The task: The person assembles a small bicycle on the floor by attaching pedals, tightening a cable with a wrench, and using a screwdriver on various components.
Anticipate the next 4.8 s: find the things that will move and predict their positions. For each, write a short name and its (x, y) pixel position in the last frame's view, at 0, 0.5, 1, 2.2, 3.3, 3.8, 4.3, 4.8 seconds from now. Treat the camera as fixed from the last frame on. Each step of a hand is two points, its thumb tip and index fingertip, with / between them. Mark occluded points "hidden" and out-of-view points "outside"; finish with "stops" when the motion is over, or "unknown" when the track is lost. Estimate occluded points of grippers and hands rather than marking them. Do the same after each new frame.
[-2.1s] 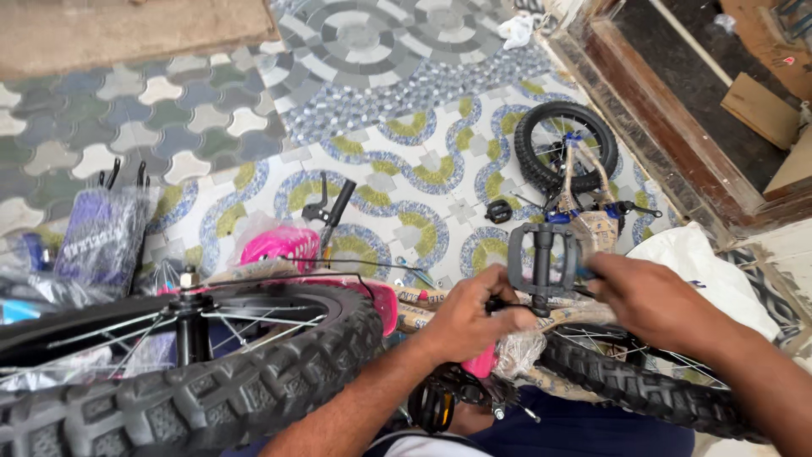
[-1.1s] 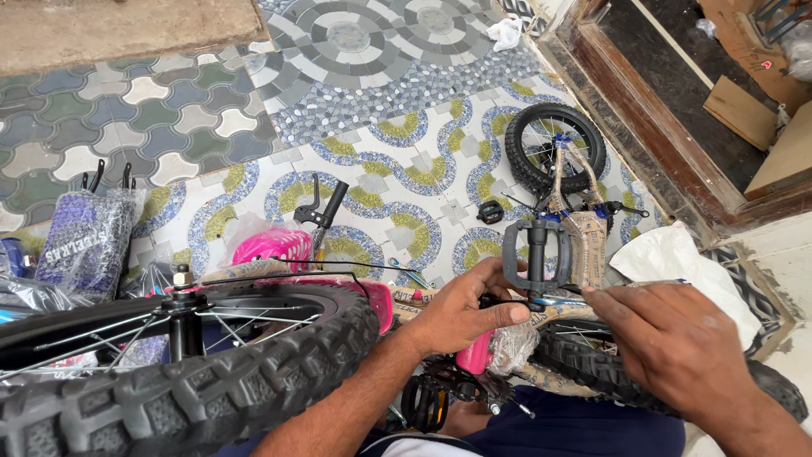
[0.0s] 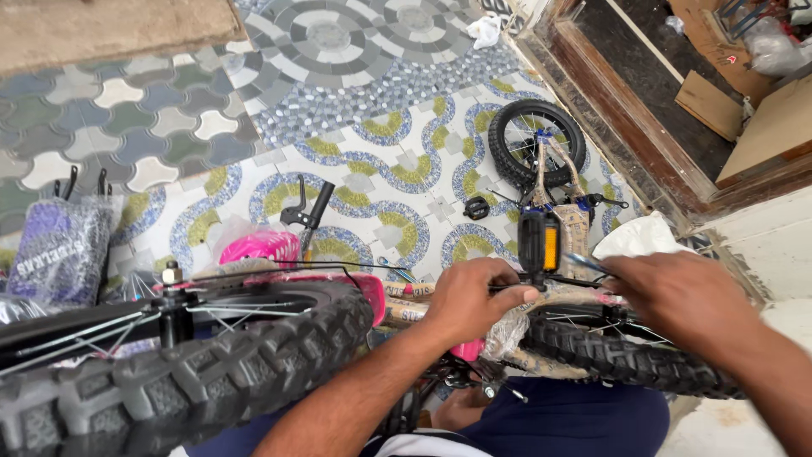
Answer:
steel wrench with blue markings: (589, 264) (543, 280) (550, 284) (541, 287) hidden (545, 281) (612, 265) (553, 288)
left hand: (533, 298)/(512, 285) (529, 294)/(510, 288) (528, 298)/(517, 292) (522, 301)/(502, 250) (517, 293)/(493, 251) (521, 300)/(491, 223) (521, 297)/(482, 222) (523, 297)/(482, 224)
right hand: (625, 290)/(608, 265) (584, 305)/(577, 281) (565, 288)/(564, 279) (549, 297)/(550, 298) (548, 312)/(550, 297) (563, 290)/(549, 283) (663, 294)/(628, 263) (597, 317)/(604, 294)

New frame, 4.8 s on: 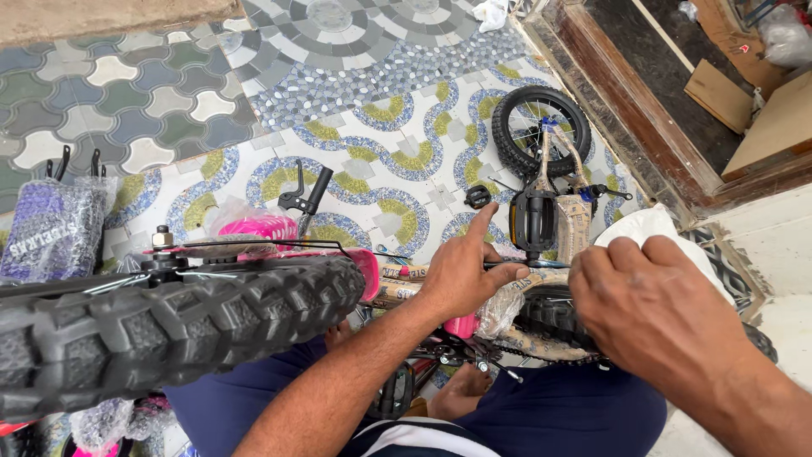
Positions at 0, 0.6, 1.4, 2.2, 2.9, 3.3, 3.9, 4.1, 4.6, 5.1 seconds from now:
steel wrench with blue markings: (556, 264) (544, 261) (569, 262) (603, 251) (546, 264) (568, 264) (569, 265) (566, 264) (541, 268) (553, 260)
right hand: (600, 293)/(608, 271) (561, 272)/(556, 262) (601, 278)/(591, 254) (647, 268)/(620, 246) (599, 297)/(585, 266) (609, 273)/(586, 253) (621, 280)/(597, 252) (615, 283)/(591, 253) (541, 280)/(531, 270) (571, 268)/(548, 253)

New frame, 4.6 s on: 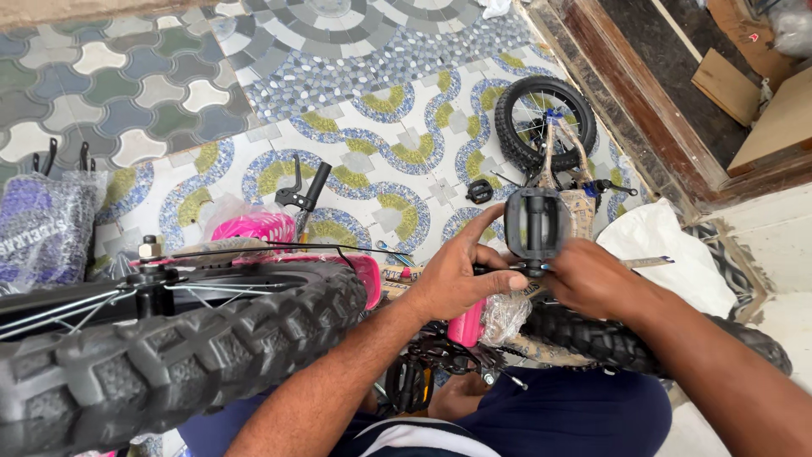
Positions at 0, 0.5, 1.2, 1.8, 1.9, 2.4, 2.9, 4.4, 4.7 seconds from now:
steel wrench with blue markings: (546, 268) (557, 259) (539, 265) (567, 265) (570, 265) (565, 254) (539, 260) (550, 266) (554, 259)
left hand: (522, 285)/(499, 205) (518, 280)/(498, 206) (528, 278)/(485, 205) (520, 275)/(497, 206) (521, 275)/(500, 207) (547, 273)/(502, 266) (537, 273)/(504, 272) (534, 273)/(493, 272) (535, 274)/(496, 270)
right hand: (545, 280)/(535, 270) (576, 268)/(552, 252) (591, 292)/(585, 275) (603, 279)/(592, 257) (605, 275)/(594, 256) (581, 268)/(605, 265) (579, 282)/(579, 275) (589, 285)/(580, 265) (575, 273)/(571, 257)

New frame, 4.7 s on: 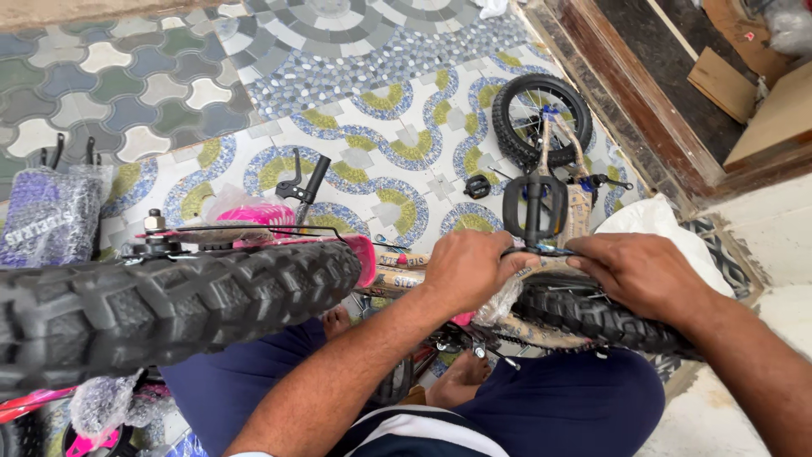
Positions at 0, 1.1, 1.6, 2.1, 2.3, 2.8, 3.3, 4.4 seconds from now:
steel wrench with blue markings: (556, 251) (576, 257) (540, 254) (544, 249) (553, 253) (577, 262) (543, 255) (609, 260)
black pedal with orange reflectors: (534, 208) (535, 212) (532, 213) (524, 212) (519, 219) (522, 211) (520, 211) (530, 218)
left hand: (537, 264)/(499, 261) (536, 264)/(494, 242) (534, 267)/(493, 244) (522, 268)/(490, 241) (521, 272)/(499, 237) (523, 272)/(498, 242) (523, 273)/(500, 241) (523, 263)/(499, 260)
right hand: (577, 264)/(573, 249) (645, 279)/(609, 244) (587, 279)/(584, 249) (572, 259)/(563, 244) (519, 267)/(510, 255) (603, 278)/(593, 253) (597, 289)/(577, 250) (671, 289)/(640, 264)

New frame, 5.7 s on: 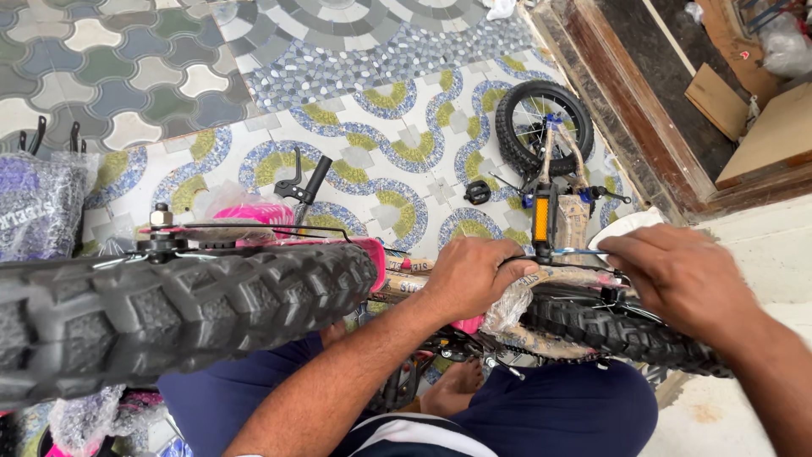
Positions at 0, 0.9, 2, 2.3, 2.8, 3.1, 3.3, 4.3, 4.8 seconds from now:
small pink bicycle with paper-wrapped frame: (409, 282) (409, 280) (412, 282) (412, 282) (413, 277) (412, 280) (411, 280) (424, 263) (431, 234)
steel wrench with blue markings: (581, 251) (572, 258) (573, 261) (566, 260) (588, 254) (552, 248) (522, 249) (611, 310) (422, 335)
black pedal with orange reflectors: (543, 218) (547, 213) (545, 214) (543, 217) (540, 213) (539, 215) (537, 205) (545, 179) (520, 129)
left hand: (535, 268)/(516, 263) (537, 268)/(520, 262) (540, 271)/(522, 264) (538, 276)/(520, 268) (529, 256)/(505, 260) (529, 258)/(506, 261) (520, 260)/(501, 262) (516, 216)/(512, 199) (481, 164)/(474, 158)
right hand: (611, 267)/(599, 247) (605, 269)/(582, 245) (602, 277)/(588, 255) (581, 265)/(582, 256) (669, 287)/(631, 256) (594, 261)/(584, 253) (542, 252)/(568, 266) (648, 331)/(637, 308) (440, 360)/(436, 355)

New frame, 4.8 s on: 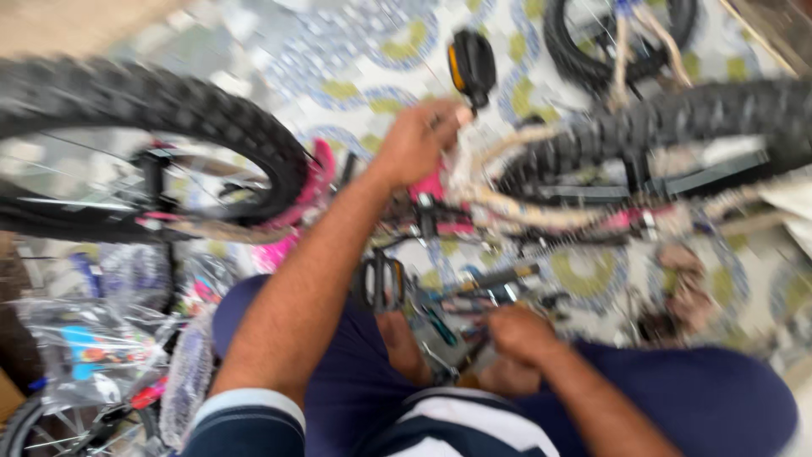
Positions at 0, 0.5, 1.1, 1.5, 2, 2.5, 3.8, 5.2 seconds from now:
small pink bicycle with paper-wrapped frame: (429, 209) (402, 191) (403, 189) (422, 181) (439, 185) (437, 179) (414, 165) (402, 159)
black pedal with orange reflectors: (472, 63) (444, 29) (451, 91) stops
black pedal with orange reflectors: (382, 282) (387, 265) (421, 261) (463, 251) (463, 251) (463, 251) (452, 248) (345, 198)
blue claw hammer with black and yellow handle: (495, 278) (495, 278) (495, 278) (495, 278) (495, 278) (495, 278) (638, 248) (581, 151)
left hand: (467, 113)/(465, 105) (419, 262)/(382, 242) (424, 266)/(430, 259) (149, 38)/(63, 57) (189, 15)/(91, 31) outside (457, 254)/(443, 241) (351, 212)/(331, 199)
right hand: (494, 331)/(491, 326) (465, 323)/(461, 314) (456, 330)/(460, 309) (543, 281)/(543, 257) (572, 230)/(592, 216) (487, 330)/(491, 320) (623, 313)/(618, 241) (534, 199)/(511, 162)

